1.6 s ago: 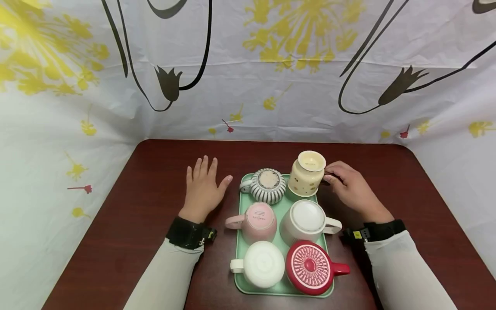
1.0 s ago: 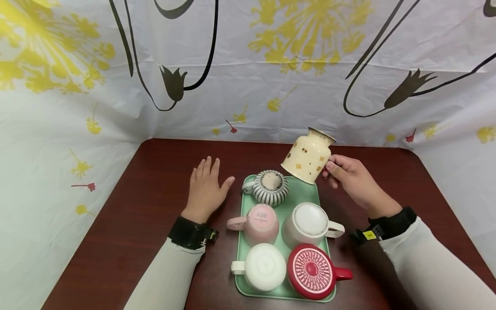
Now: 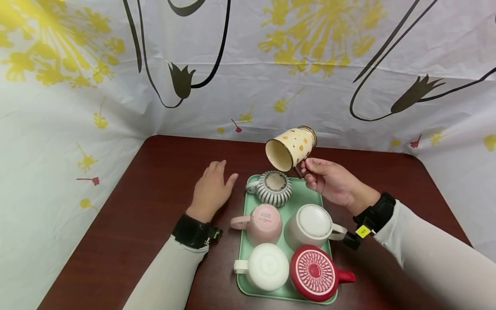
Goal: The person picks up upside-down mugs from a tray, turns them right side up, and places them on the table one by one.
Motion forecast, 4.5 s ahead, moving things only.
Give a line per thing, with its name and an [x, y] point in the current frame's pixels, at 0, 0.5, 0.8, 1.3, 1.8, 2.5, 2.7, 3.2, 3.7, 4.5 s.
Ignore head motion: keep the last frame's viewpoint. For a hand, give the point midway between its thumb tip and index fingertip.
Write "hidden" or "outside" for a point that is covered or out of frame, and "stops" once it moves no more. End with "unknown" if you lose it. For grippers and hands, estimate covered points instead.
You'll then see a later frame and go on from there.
cream patterned mug: [291, 148] [286, 136] [280, 128] [278, 132] [271, 138] [244, 137] [233, 137] [227, 146] [224, 151] [226, 150]
left hand: [233, 169] [256, 165] [275, 160] [274, 156] [269, 158] [244, 154] [234, 152] [227, 156] [223, 160] [224, 160]
right hand: [308, 164] [297, 155] [288, 151] [277, 161] [273, 169] [300, 173] [318, 176] [345, 188] [343, 191] [341, 193]

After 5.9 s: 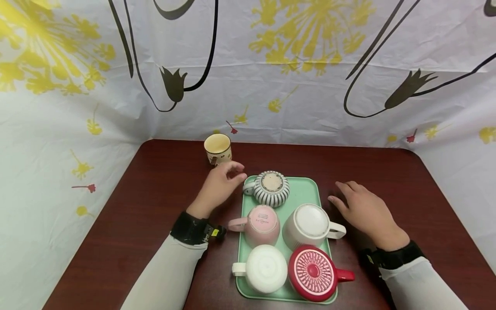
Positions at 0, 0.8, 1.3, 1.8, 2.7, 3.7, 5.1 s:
gray and white striped mug: [270, 189] [270, 189] [270, 188] [268, 183] [273, 160] [279, 147] [270, 144]
left hand: [246, 172] [256, 189] [256, 192] [254, 187] [254, 167] [267, 169] [274, 169]

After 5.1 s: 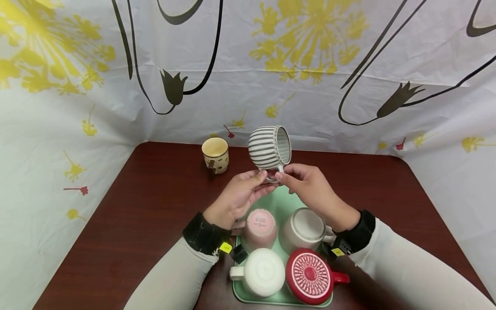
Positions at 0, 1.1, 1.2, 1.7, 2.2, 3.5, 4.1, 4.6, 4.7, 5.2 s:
gray and white striped mug: [270, 148] [259, 153] [258, 151] [250, 138] [245, 149] [241, 158] stops
left hand: [273, 173] [270, 184] [266, 183] [237, 189] [232, 192] [231, 193] stops
right hand: [279, 178] [280, 171] [279, 168] [264, 149] [253, 154] [243, 172] [242, 176] [264, 162] [272, 160] [315, 182]

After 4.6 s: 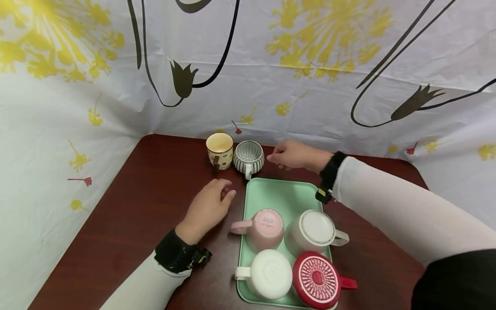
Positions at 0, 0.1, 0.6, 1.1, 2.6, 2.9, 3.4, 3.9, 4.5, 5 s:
large white ribbed mug: [312, 232] [312, 232] [312, 232] [312, 232] [312, 230] [315, 225] [327, 206] [325, 194] [323, 179] [316, 164]
left hand: [235, 189] [234, 189] [235, 190] [235, 191] [236, 192] [235, 192] [236, 192] [236, 193] [242, 193] [280, 194]
right hand: [273, 161] [282, 160] [326, 184] [337, 229] [336, 237] [341, 229] [353, 215] unknown

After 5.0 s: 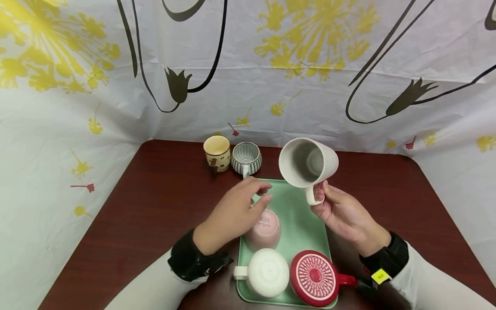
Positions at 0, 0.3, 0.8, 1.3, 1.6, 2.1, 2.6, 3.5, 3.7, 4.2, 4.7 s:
large white ribbed mug: [308, 163] [299, 155] [293, 151] [293, 162] [290, 161] [284, 151] [280, 148] [280, 154] stops
left hand: [274, 194] [296, 195] [293, 189] [288, 188] [286, 186] [282, 175] [281, 168] [281, 169] [280, 170] [278, 172] [276, 178]
right hand: [328, 185] [317, 179] [302, 177] [289, 201] [297, 204] [325, 210] [341, 213] [345, 211] [345, 211] [343, 213] [341, 215]

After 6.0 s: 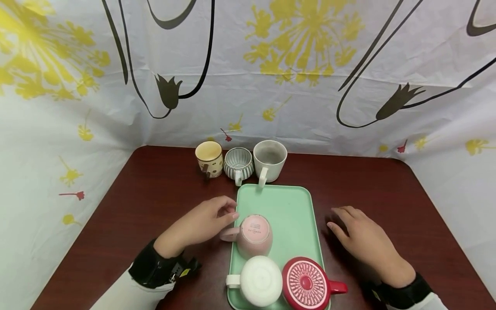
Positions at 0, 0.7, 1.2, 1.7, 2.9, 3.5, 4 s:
pink mug: [254, 235] [254, 235] [255, 236] [255, 236] [259, 197] [254, 173] [251, 167]
left hand: [240, 212] [240, 236] [240, 239] [239, 240] [239, 196] [243, 187] [243, 185]

